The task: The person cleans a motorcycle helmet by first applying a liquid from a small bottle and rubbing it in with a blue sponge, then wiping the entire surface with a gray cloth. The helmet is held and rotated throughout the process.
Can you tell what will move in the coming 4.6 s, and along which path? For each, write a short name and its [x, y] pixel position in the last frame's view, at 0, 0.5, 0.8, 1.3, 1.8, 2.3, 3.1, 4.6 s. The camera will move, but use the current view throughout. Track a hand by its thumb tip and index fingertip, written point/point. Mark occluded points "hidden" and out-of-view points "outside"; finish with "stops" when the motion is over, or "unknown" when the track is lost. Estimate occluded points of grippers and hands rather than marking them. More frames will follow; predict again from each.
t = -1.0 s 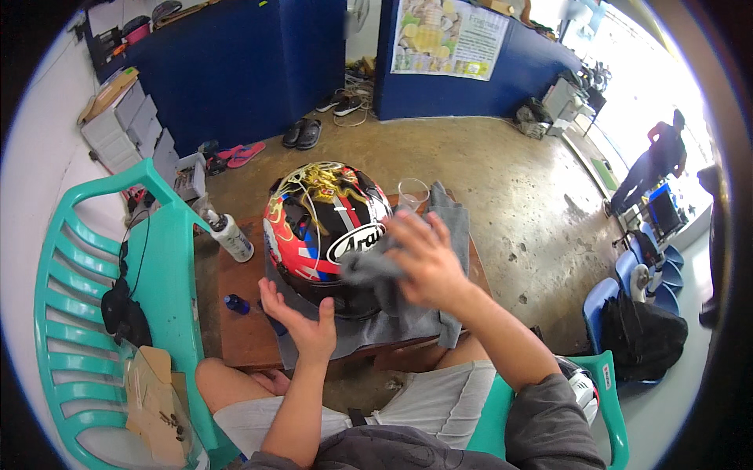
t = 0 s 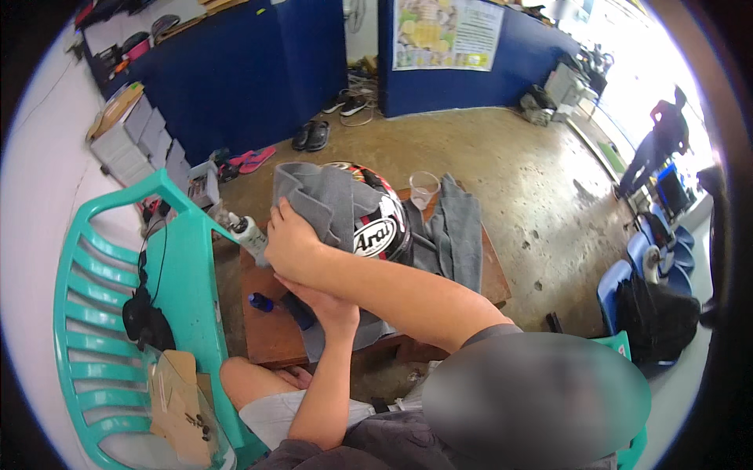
gray wiping cloth: [315, 202] [369, 175] [373, 141] [342, 186] [352, 204] [371, 154] [368, 158] [337, 201]
red and black Arai helmet: [362, 229] [345, 226] [344, 224] [352, 228] [372, 236] [345, 224] [346, 227] [370, 224]
left hand: [362, 273]/[278, 271] [369, 257]/[281, 253] [365, 260]/[283, 250] [348, 257]/[275, 250] [308, 261]/[287, 243] [346, 255]/[274, 246] [362, 259]/[283, 251] [386, 258]/[300, 268]
right hand: [288, 260]/[286, 236] [372, 195]/[379, 174] [372, 164]/[374, 163] [291, 235]/[291, 213] [300, 253]/[293, 217] [367, 162]/[366, 162] [366, 160]/[370, 164] [323, 261]/[303, 239]

